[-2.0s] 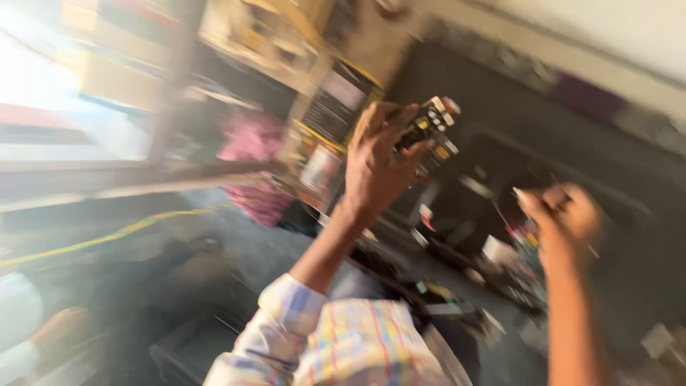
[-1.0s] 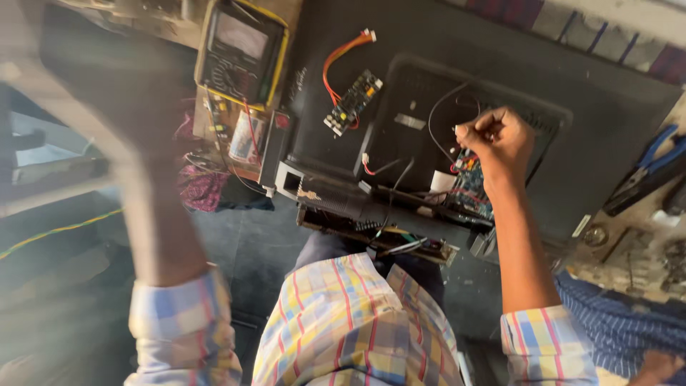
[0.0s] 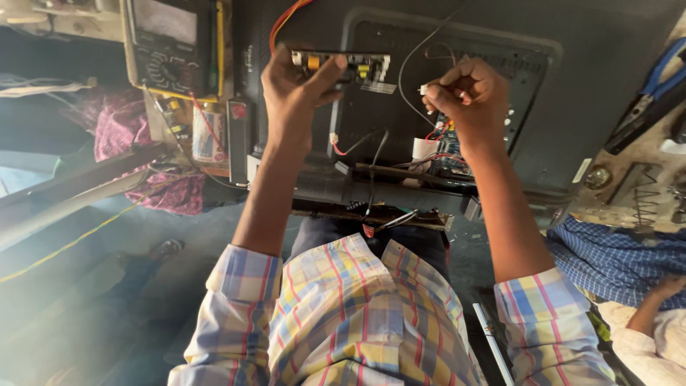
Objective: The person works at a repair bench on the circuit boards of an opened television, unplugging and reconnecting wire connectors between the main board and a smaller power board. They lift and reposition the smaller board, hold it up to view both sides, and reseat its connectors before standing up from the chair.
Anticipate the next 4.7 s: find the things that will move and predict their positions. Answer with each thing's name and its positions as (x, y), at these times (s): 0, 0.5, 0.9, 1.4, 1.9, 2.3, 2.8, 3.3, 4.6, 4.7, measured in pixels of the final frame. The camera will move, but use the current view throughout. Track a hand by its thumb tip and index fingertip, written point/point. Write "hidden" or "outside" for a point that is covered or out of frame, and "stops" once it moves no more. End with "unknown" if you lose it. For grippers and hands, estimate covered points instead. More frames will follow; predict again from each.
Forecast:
small black circuit board with yellow transformer and white sockets: (341, 68) (379, 101) (378, 102) (374, 94) (374, 98) (372, 101) (373, 98) (372, 99) (360, 115) (360, 113)
orange and red wire harness: (281, 21) (290, 58) stops
yellow and red cable with white plug: (448, 114) (456, 99) (455, 94) (453, 101) (453, 103) (448, 103) (444, 100) (433, 103) (420, 123) (421, 122)
left hand: (340, 64)/(320, 54) (372, 94)/(362, 95) (371, 94)/(362, 97) (368, 90)/(358, 97) (370, 96)/(362, 97) (368, 94)/(361, 96) (369, 96)/(360, 99) (368, 96)/(358, 100) (360, 109)/(355, 104) (360, 108)/(356, 103)
right hand: (430, 86)/(444, 84) (428, 87)/(445, 85) (429, 86)/(442, 84) (424, 89)/(436, 86) (421, 92)/(433, 89) (413, 97)/(424, 93) (414, 89)/(429, 83) (407, 101)/(421, 90) (432, 112)/(428, 110) (430, 109)/(428, 105)

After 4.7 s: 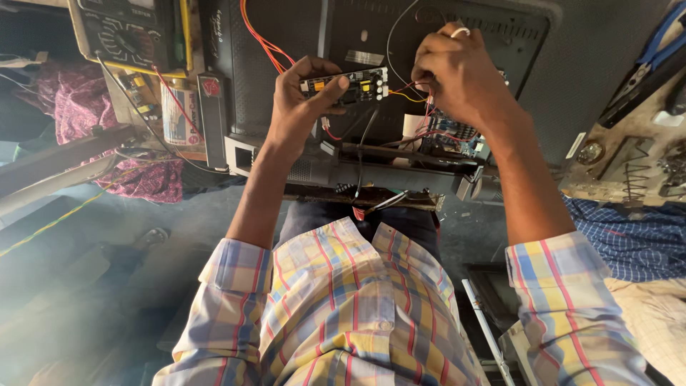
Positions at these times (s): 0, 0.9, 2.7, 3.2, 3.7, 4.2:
small black circuit board with yellow transformer and white sockets: (345, 87) (364, 72) (363, 60) (357, 78) (393, 38) (401, 51)
yellow and red cable with white plug: (412, 95) (431, 87) (455, 71) (455, 65) (455, 59) (455, 53)
left hand: (346, 80)/(341, 75) (364, 64)/(359, 58) (354, 50)/(349, 34) (352, 72)/(346, 62) (349, 31)/(351, 31) (322, 112)/(319, 115)
right hand: (421, 81)/(418, 78) (407, 70)/(418, 40) unknown

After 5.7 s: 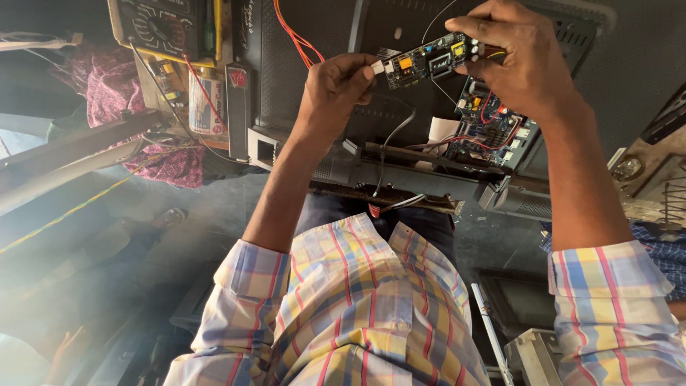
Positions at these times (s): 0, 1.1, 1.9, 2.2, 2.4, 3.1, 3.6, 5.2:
small black circuit board with yellow transformer and white sockets: (429, 60) (433, 63) (425, 71) (428, 77) (415, 80) (383, 97) (405, 82) (413, 74)
yellow and red cable with white plug: (495, 55) (495, 56) (486, 70) (486, 74) (473, 79) (467, 60) (458, 51) (563, 48)
red and black cable with white plug: (375, 84) (380, 85) (377, 88) (380, 94) (371, 91) (340, 125) (366, 110) (364, 107)
left hand: (371, 68)/(378, 63) (373, 71)/(384, 67) (370, 73)/(379, 71) (373, 84)/(380, 75) (368, 83)/(374, 76) (335, 122)/(345, 117) (360, 104)/(362, 98) outside
right hand: (458, 66)/(452, 29) (459, 67)/(453, 31) (455, 82)/(457, 48) (452, 81)/(442, 49) (438, 92)/(433, 56) (456, 71)/(446, 13) (472, 50)/(468, 41) (593, 49)/(599, 38)

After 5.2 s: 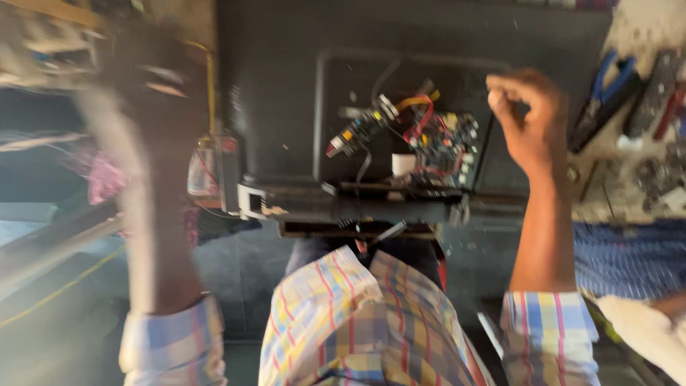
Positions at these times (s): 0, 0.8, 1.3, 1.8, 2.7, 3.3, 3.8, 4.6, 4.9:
small black circuit board with yellow transformer and white sockets: (362, 127) (381, 124) (372, 117) (394, 104) (394, 112) (378, 108) (375, 106) (363, 107) (363, 107)
yellow and red cable with white plug: (419, 101) (419, 101) (419, 101) (419, 101) (447, 105) (438, 96) (432, 102) (440, 102) (434, 95)
thin grey wire: (383, 77) (388, 85) stops
left hand: (246, 78)/(224, 57) (374, 145)/(365, 116) (372, 133)/(355, 111) (396, 123)/(374, 100) (388, 113)/(384, 101) (373, 107)/(369, 97) (371, 113)/(365, 97) (401, 122)/(409, 108) (400, 119)/(406, 107)
right hand: (491, 94)/(494, 87) (427, 72)/(433, 70) unknown

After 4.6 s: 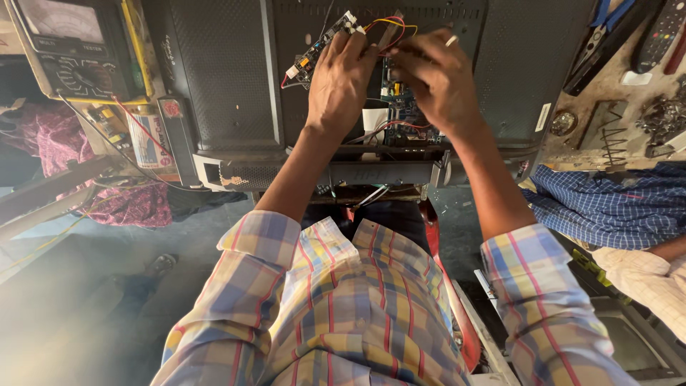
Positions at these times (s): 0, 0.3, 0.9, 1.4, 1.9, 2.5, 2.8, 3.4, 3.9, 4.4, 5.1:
small black circuit board with yellow transformer and white sockets: (320, 49) (320, 49) (320, 49) (320, 49) (326, 55) (355, 53) (353, 49) (349, 49) (343, 60) (332, 76) (316, 83)
yellow and red cable with white plug: (394, 24) (388, 14) (387, 16) (385, 18) (410, 24) stops
red and black cable with white plug: (286, 83) (286, 83) (286, 83) (286, 83) (295, 82) (313, 84) stops
thin grey wire: (325, 18) (325, 18) (325, 18) (325, 18) (325, 18) (323, 95) (320, 95) (284, 85) (288, 84) (281, 82) (276, 82)
left hand: (368, 65)/(376, 46) (366, 61)/(372, 46) (370, 66)/(374, 61) (364, 72)/(372, 54) (285, 72)/(288, 59) (326, 32)/(311, 14) (316, 33)/(313, 21) (303, 110)/(299, 118) (309, 107)/(302, 115) (305, 103)/(302, 111) (303, 99)/(297, 107)
right hand: (393, 71)/(391, 55) (399, 53)/(388, 48) (403, 48)/(400, 44) (406, 51)/(397, 53) (343, 71)/(325, 45) (375, 60)/(359, 40) (369, 60)/(355, 40) (376, 52)/(357, 37) (381, 45)/(361, 46) (322, 66)/(328, 50) (318, 58)/(334, 63)

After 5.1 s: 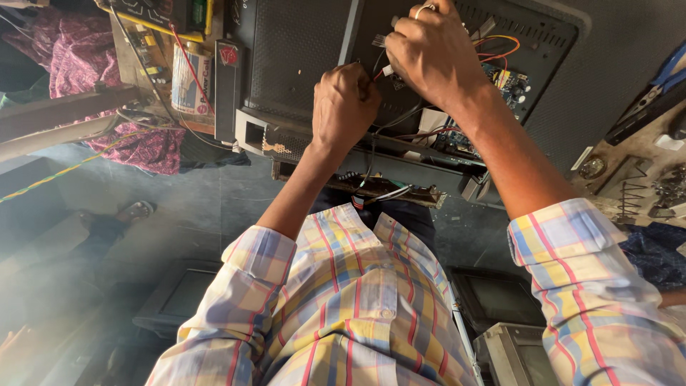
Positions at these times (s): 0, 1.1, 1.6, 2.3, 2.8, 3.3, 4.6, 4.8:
small black circuit board with yellow transformer and white sockets: (403, 75) (403, 75) (403, 75) (403, 75) (403, 75) (403, 75) (461, 55) (449, 55)
thin grey wire: (377, 62) (378, 54) (388, 54) (393, 48) (393, 44) (374, 94) (427, 108) (427, 108)
left hand: (370, 83)/(362, 90) (377, 55)/(368, 55) (386, 52)/(378, 52) (385, 42)/(380, 39) (391, 40)/(379, 48) (396, 40)/(383, 30) (420, 79)/(415, 49) (417, 79)/(406, 56)
right hand: (396, 46)/(410, 56) (404, 46)/(410, 40) (413, 57)/(407, 50) (412, 57)/(403, 51) (406, 62)/(408, 54) unknown

